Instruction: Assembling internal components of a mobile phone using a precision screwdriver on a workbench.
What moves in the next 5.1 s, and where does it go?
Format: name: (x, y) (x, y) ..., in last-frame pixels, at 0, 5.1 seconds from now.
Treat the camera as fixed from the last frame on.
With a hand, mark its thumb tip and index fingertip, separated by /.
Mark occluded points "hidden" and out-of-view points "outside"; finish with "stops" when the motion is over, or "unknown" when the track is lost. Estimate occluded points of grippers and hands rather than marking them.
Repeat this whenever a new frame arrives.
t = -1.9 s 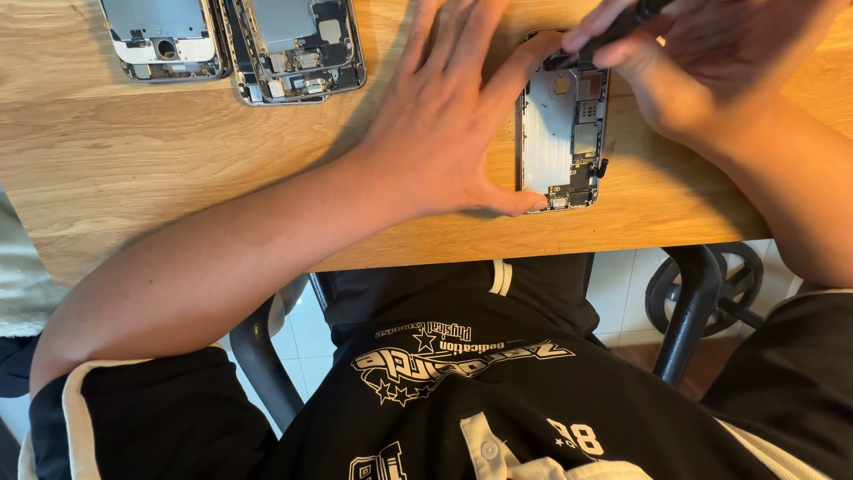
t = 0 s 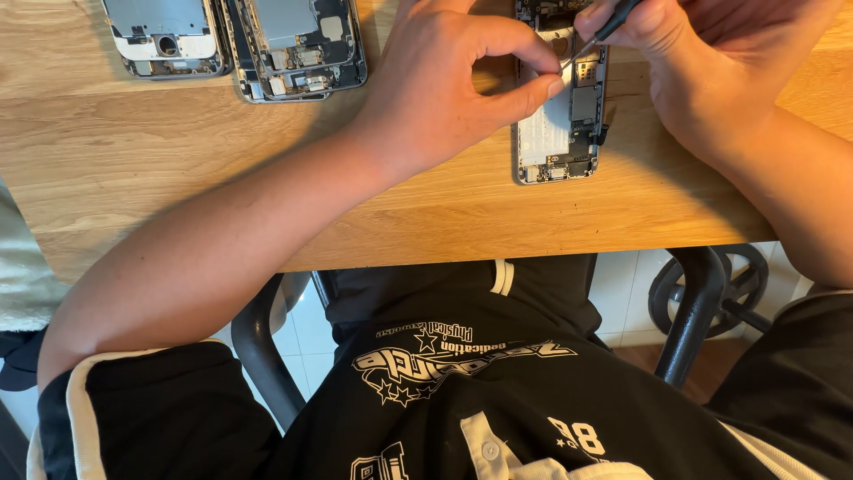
open phone chassis with empty silver battery bay: (560, 91) (568, 124)
left hand: (564, 79)/(557, 77) (549, 201)/(525, 34)
right hand: (643, 3)/(623, 18) (582, 60)/outside

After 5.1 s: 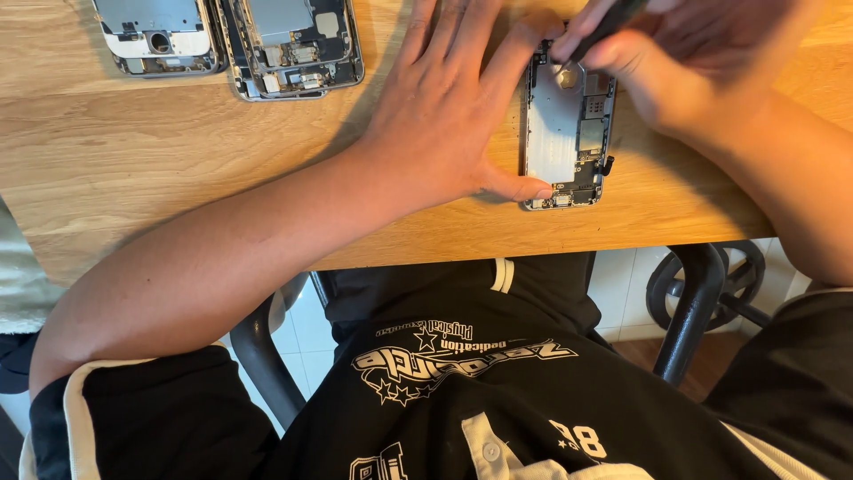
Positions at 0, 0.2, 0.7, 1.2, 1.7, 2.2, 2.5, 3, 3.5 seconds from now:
black precision screwdriver: (609, 24) (595, 38) (616, 33) (628, 30) (632, 28) (636, 30) (635, 33) (633, 34) (646, 37)
left hand: (548, 200)/(524, 31) (550, 198)/(524, 29) (562, 139)/(541, 64) (559, 103)/(554, 91) (558, 104)/(561, 86) (557, 104)/(560, 88) (560, 105)/(557, 90) (560, 120)/(560, 86) (550, 161)/(539, 16)
right hand: (582, 56)/outside (572, 70)/outside (595, 58)/(606, 44) (632, 37)/(623, 25) (637, 30)/(624, 19) (642, 33)/(632, 21) (636, 43)/(636, 25) (638, 42)/(632, 26) (642, 69)/(614, 63)

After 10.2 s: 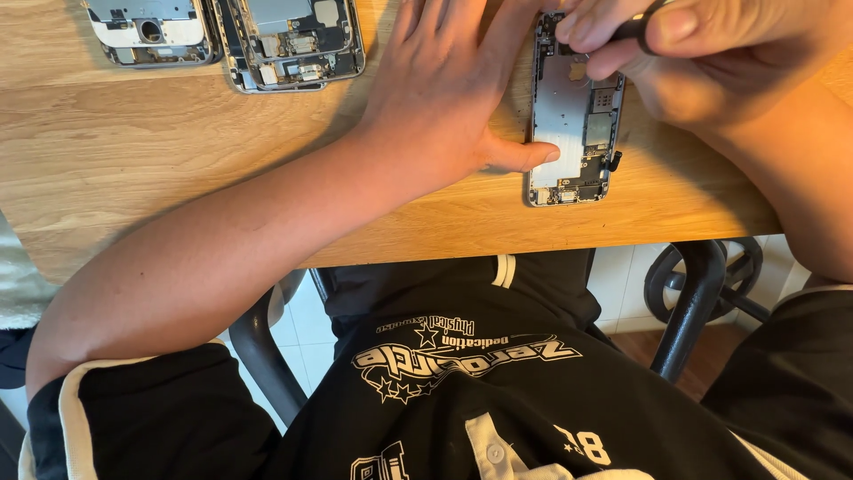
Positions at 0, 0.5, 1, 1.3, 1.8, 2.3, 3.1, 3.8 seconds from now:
black precision screwdriver: (626, 28) (617, 38) (616, 38) (608, 57) (652, 13) (652, 13) (673, 21) (670, 24)
open phone chassis with empty silver battery bay: (574, 109) (577, 111) (578, 95) stops
left hand: (556, 160)/outside (554, 182)/(557, 5) (547, 223)/(559, 11) (543, 213)/(556, 7) (575, 105)/(582, 72) (580, 97)/(574, 83) stops
right hand: (629, 67)/(623, 38) (577, 58)/(645, 31) (588, 71)/(649, 18) (581, 107)/(682, 13) outside/(666, 25) (695, 3)/(666, 28) (693, 24)/(673, 7) (672, 31)/(665, 18)

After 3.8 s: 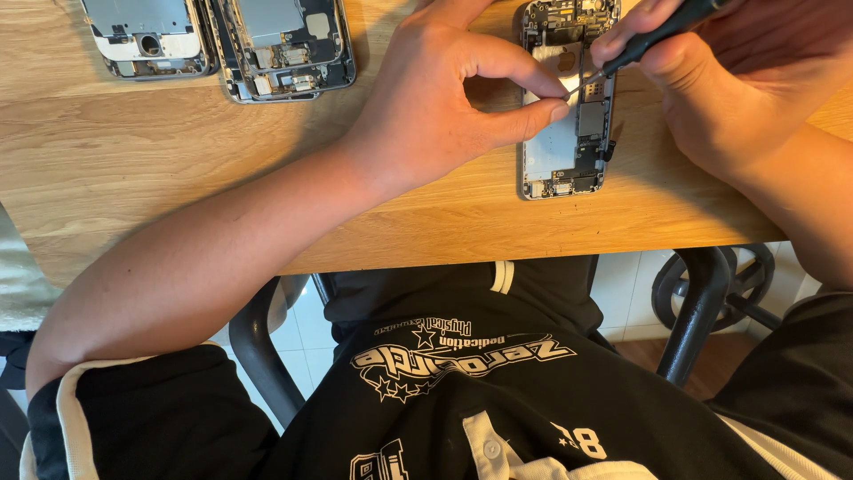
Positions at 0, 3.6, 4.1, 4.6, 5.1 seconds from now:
black precision screwdriver: (656, 33) hidden (619, 36) (608, 25) (611, 66)
left hand: (561, 104)/(559, 92) (542, 181)/outside (543, 179)/outside (540, 177)/outside (535, 172)/(534, 19)

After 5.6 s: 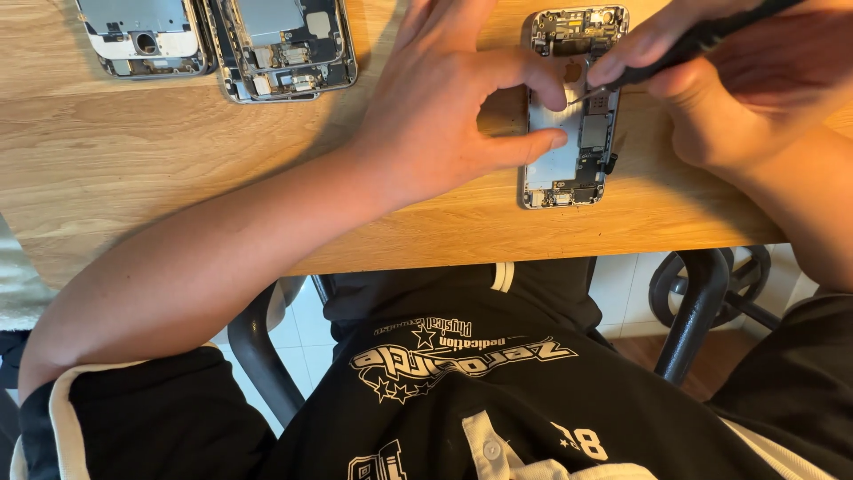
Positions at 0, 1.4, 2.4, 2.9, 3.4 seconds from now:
black precision screwdriver: (690, 47) (692, 53) outside hidden hidden
left hand: (562, 138)/(549, 104) (563, 116)/(565, 98) (553, 164)/(532, 2) (550, 159)/outside (547, 155)/outside
right hand: (661, 63)/(639, 60) (645, 80)/(636, 74) outside unknown

